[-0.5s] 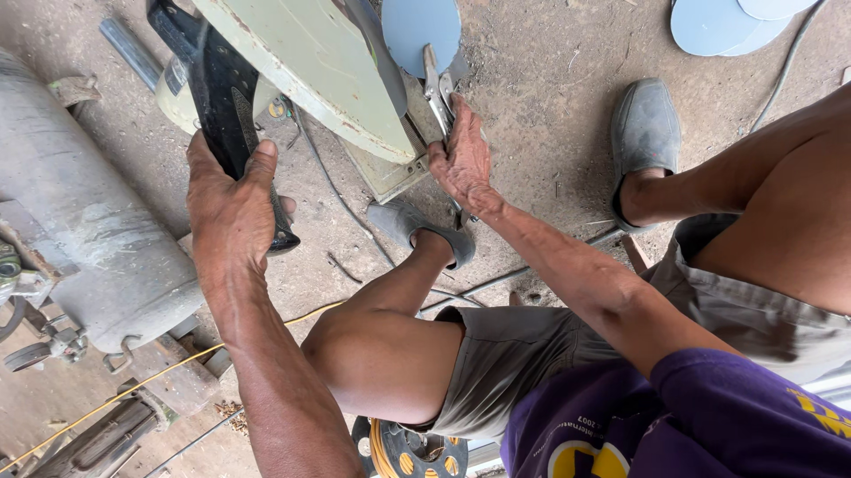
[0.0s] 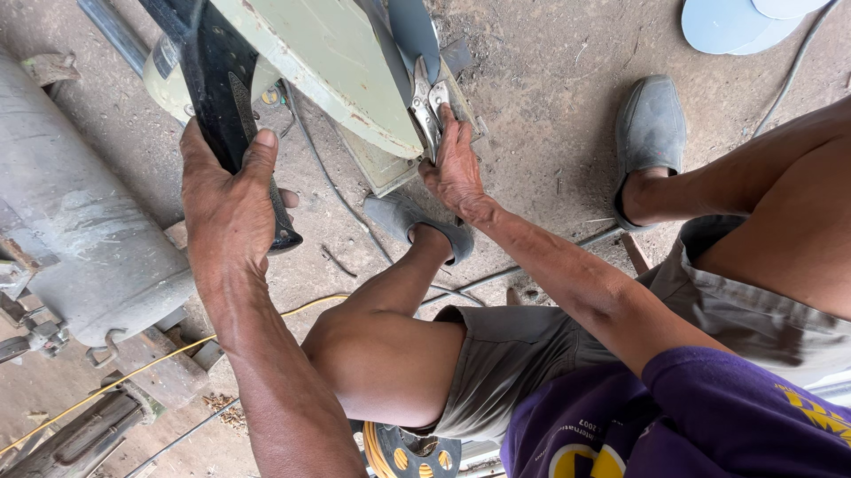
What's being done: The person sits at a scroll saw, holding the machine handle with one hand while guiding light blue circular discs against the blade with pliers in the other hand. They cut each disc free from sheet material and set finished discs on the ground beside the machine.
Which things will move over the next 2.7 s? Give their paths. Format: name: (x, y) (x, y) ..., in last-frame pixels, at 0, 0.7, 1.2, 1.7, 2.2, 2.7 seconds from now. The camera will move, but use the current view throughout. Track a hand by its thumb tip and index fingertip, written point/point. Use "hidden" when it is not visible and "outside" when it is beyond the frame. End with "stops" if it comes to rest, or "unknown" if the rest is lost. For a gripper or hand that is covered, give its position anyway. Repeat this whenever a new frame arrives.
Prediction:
light blue circular disc: (414, 36) (392, 59) (480, 33) (452, 40) (414, 45) (438, 72)
metal locking pliers: (428, 110) (463, 111) (519, 97) (494, 99) (459, 98) (497, 135)
right hand: (431, 167)/(448, 102) (495, 175)/(488, 112) (529, 105)/(519, 101) (500, 114)/(493, 118) (462, 123)/(464, 111) (501, 169)/(503, 149)

